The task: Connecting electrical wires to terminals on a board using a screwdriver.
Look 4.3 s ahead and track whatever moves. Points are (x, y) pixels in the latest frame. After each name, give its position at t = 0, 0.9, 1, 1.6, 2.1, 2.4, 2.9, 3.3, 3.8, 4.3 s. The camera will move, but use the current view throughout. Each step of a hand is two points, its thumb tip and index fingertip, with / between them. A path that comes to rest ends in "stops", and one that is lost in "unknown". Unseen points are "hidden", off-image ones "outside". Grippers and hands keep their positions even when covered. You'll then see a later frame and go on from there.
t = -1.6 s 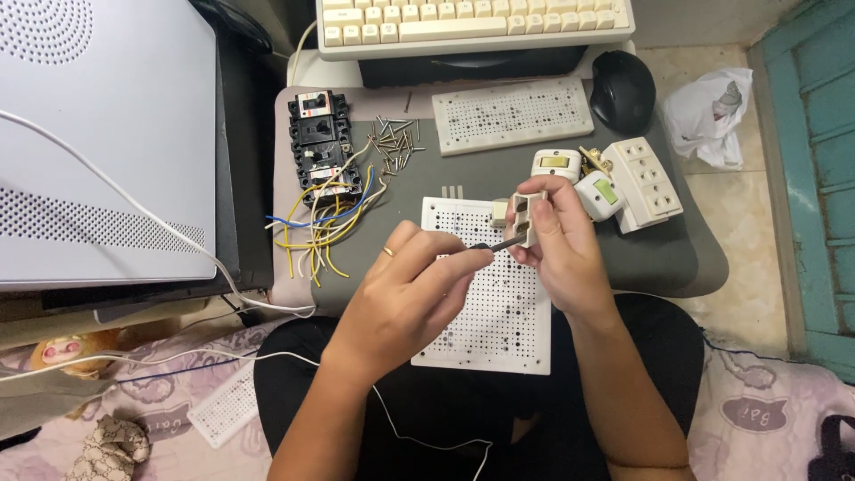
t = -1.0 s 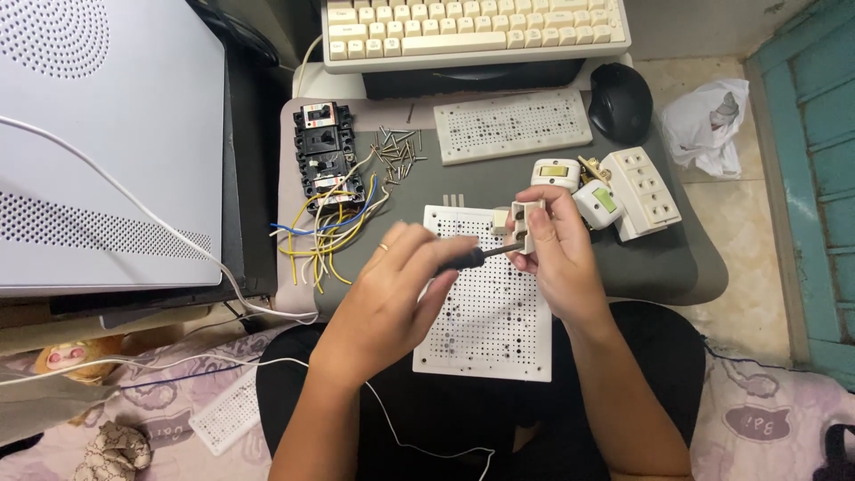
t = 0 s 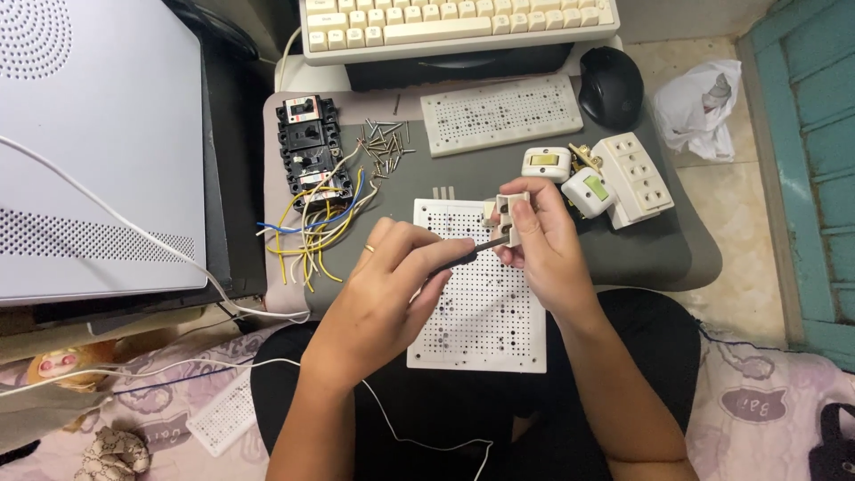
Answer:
black-handled screwdriver: (462, 257) (455, 251) (456, 252) (409, 206) (373, 215) (370, 232) (422, 254) (419, 254) (417, 255) (387, 255)
white perforated mounting board: (478, 287) (478, 287) (478, 287) (478, 287) (478, 287) (478, 287) (463, 290) (463, 288) (464, 291) (456, 323)
cream fuse holder base: (512, 219) (507, 221) (506, 222) (576, 156) (562, 139) stops
cream fuse holder base with brass terminals: (489, 215) (489, 215) (489, 215) (489, 215) (489, 215) (489, 215) (486, 219) (497, 217) (497, 217) (456, 244)
cream fuse cover: (491, 210) (491, 210) (491, 210) (491, 210) (491, 210) (489, 209) (483, 210) (565, 163) (498, 170) (498, 170)
left hand: (448, 274)/(460, 236) (447, 265)/(450, 222) (447, 268)/(454, 230) (400, 211)/(402, 192) (390, 206)/(380, 181) (364, 205)/(359, 172) (430, 253)/(440, 234) (429, 263)/(436, 234) (428, 257)/(431, 236) (387, 236)/(388, 217)
right hand: (517, 203)/(503, 190) (515, 204)/(502, 192) (514, 204)/(501, 192) (593, 163)/(571, 139) (530, 197)/(530, 169) (493, 222)/(488, 195) (487, 214)/(485, 199) (571, 157)/(564, 153) (529, 187)/(527, 177) (457, 254)/(449, 235)

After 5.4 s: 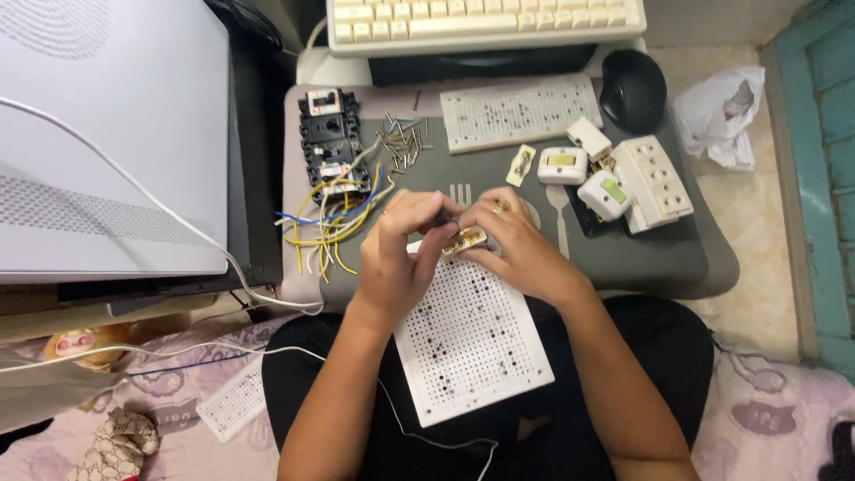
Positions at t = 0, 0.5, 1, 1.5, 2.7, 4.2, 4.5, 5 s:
black-handled screwdriver: (441, 218) (455, 223) (456, 221) (457, 219) (461, 222) hidden hidden (462, 230)
left hand: (456, 223)/(448, 202) (454, 225)/(456, 201) (480, 238)/(476, 219) (475, 226)/(454, 215) (476, 230)/(457, 230) (473, 234)/(465, 224) (478, 236)/(461, 230) (477, 238)/(460, 233)

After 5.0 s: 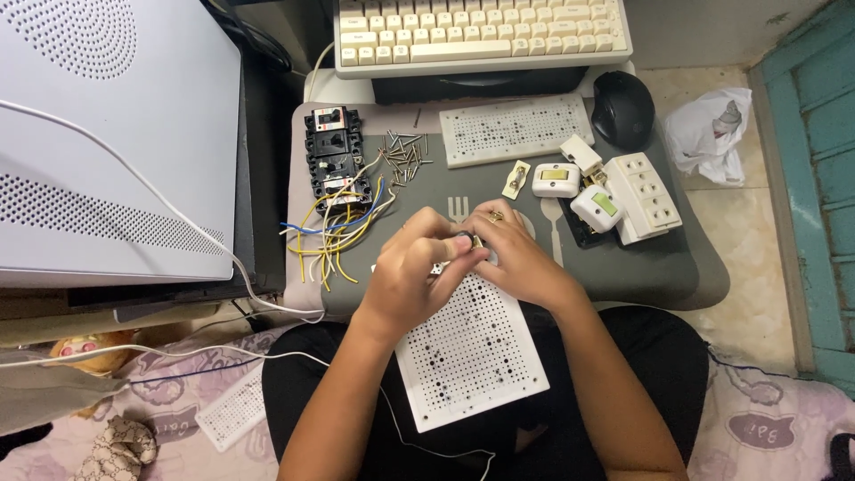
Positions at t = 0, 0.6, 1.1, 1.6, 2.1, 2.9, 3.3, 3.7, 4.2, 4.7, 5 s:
black-handled screwdriver: (464, 238) (459, 226) (457, 230) (455, 233) (453, 236) (449, 244) (446, 233) (431, 217) (447, 216) (381, 214) (391, 202)
white perforated mounting board: (468, 334) (469, 334) (469, 335) (469, 335) (455, 319) (450, 322) (449, 319) (441, 308) (452, 301) (456, 301) (457, 291)
cream fuse holder base with brass terminals: (474, 243) (472, 248) (474, 246) (472, 245) (473, 238) (469, 244) (471, 246) (468, 242) (477, 239) (436, 240) (430, 234)
short white wire: hidden hidden hidden hidden hidden hidden hidden hidden hidden (478, 233) (461, 282)
left hand: (478, 246)/(462, 241) (472, 242)/(464, 235) (473, 249)/(468, 236) (472, 249)/(467, 234) (467, 239)/(452, 224) (464, 240)/(452, 222) (461, 238)/(441, 216) (449, 257)/(456, 219) (461, 249)/(459, 235) (430, 254)/(427, 228) (420, 250)/(414, 225)
right hand: (471, 263)/(469, 249) (463, 267)/(466, 251) (465, 265)/(467, 250) (464, 266)/(468, 250) (463, 257)/(465, 237) (455, 261)/(456, 243) (456, 258)/(455, 242) (466, 249)/(464, 233) (475, 250)/(475, 227) (478, 243)/(469, 228) (481, 229)/(474, 220)

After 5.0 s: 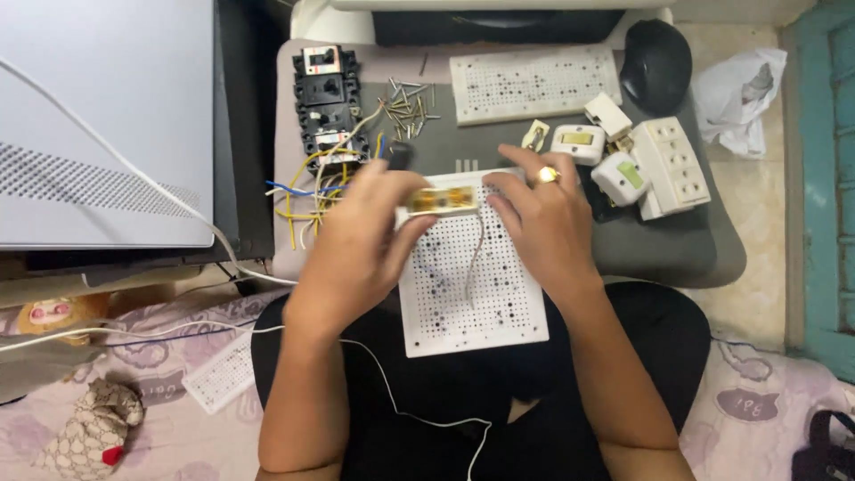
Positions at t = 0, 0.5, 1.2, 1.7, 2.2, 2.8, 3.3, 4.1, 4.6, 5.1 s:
black-handled screwdriver: (398, 158) (451, 159) (457, 180) (460, 185) (435, 160) (439, 156) (444, 153) (432, 164) (383, 99) (454, 243)
cream fuse holder base with brass terminals: (442, 198) (481, 189) (491, 194) (492, 192) (482, 176) (485, 188) (497, 175) (500, 182) (484, 176) (503, 169)
short blue wire: (465, 256) (465, 250) (469, 262) (469, 271) (460, 239) (475, 245) (523, 163) hidden hidden hidden
short white wire: (476, 254) (484, 221) (477, 257) (473, 282) hidden hidden (488, 261) hidden hidden hidden
left hand: (430, 216)/(424, 186) (471, 202)/(479, 178) (479, 203)/(485, 198) (482, 205)/(480, 204) (471, 188)/(460, 188) (486, 190)/(473, 194) (480, 189)/(478, 179) (452, 171)/(468, 161) (403, 145)/(433, 125) (463, 335)/(460, 250)
right hand: (495, 191)/(488, 181) (506, 183)/(484, 169) (500, 194)/(490, 174) (496, 205)/(487, 173) (475, 200)/(490, 170) (486, 196)/(490, 180) (502, 184)/(487, 172) (497, 186)/(495, 165) (488, 188)/(492, 160) (512, 184)/(517, 147)

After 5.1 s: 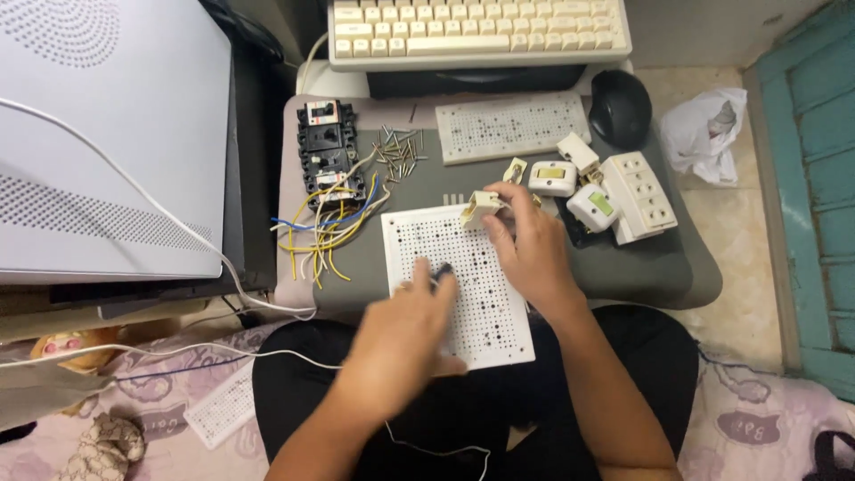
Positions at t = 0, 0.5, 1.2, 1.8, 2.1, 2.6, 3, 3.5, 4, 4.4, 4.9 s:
black-handled screwdriver: (440, 275) (478, 297) (431, 270) (425, 270) (431, 268) (430, 266) (421, 256) (421, 248) (418, 250) (425, 245) (424, 242)
cream fuse holder base with brass terminals: (481, 207) (523, 208) (495, 249) (489, 259) (489, 251) stops
short white wire: hidden (544, 290) (525, 305) (522, 310) (517, 295) (509, 298) (505, 295) stops
left hand: (451, 362)/(445, 281) (461, 343)/(478, 300) (422, 295)/(367, 291) (423, 296)/(385, 291) (422, 291)/(400, 290) (432, 290)/(397, 285) (410, 274)/(371, 261) (414, 270)/(372, 260) (410, 268)/(368, 260) (412, 261)/(380, 258) (421, 256)/(384, 259)
right hand: (490, 220)/(492, 188) (528, 210)/(519, 177) (507, 220)/(473, 212) (496, 228)/(466, 225) (501, 234)/(479, 218) (497, 236)/(474, 220) (490, 236)/(466, 222) stops

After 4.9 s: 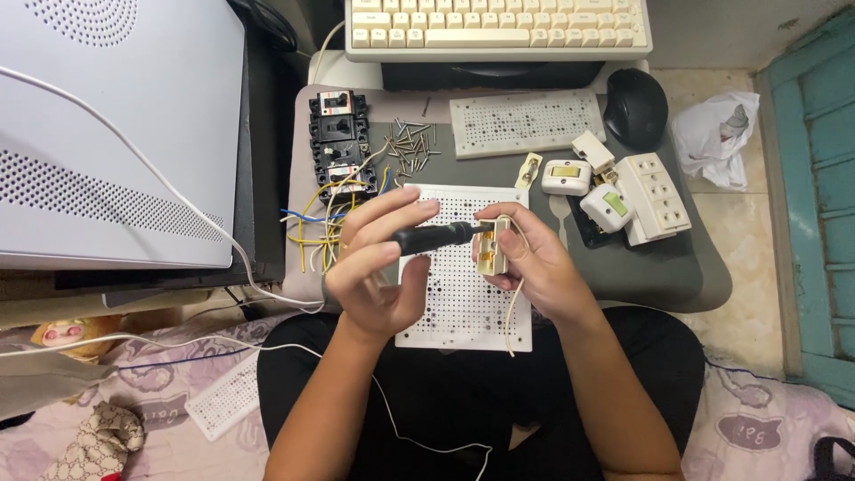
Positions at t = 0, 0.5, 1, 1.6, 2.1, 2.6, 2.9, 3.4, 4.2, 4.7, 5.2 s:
black-handled screwdriver: (441, 237) (448, 250) (450, 257) (424, 239) (472, 251) (424, 239) (446, 247) (430, 248) (466, 264) (476, 260) (469, 244)
cream fuse holder base with brass terminals: (493, 247) (494, 246) (494, 251) (487, 241) (490, 247) (453, 220) (482, 233) (533, 245) (522, 258) (520, 256) (530, 247)
short blue wire: hidden hidden hidden hidden (492, 305) (515, 252) hidden hidden hidden hidden hidden
short white wire: (517, 289) (523, 292) (525, 295) (530, 252) (510, 244) (490, 183) (520, 191) (567, 204) (566, 192) (586, 189) (613, 182)
left hand: (437, 252)/(400, 253) (451, 270)/(421, 274) (454, 279)/(429, 282) (443, 252)/(440, 205) (480, 260)/(484, 237) (474, 230)/(449, 221) (490, 242)/(460, 232) (459, 247)/(464, 236) (451, 312)/(443, 290) (474, 286)/(465, 267) (461, 261)/(453, 238)
right hand: (503, 228)/(479, 212) (508, 222)/(480, 207) (506, 230)/(478, 214) (495, 246)/(508, 216) (520, 227)/(517, 262) (504, 250)/(532, 232) (466, 273)/(470, 231) (554, 220)/(503, 225) (539, 218)/(488, 229) (539, 220)/(495, 226) (537, 214)/(514, 229)

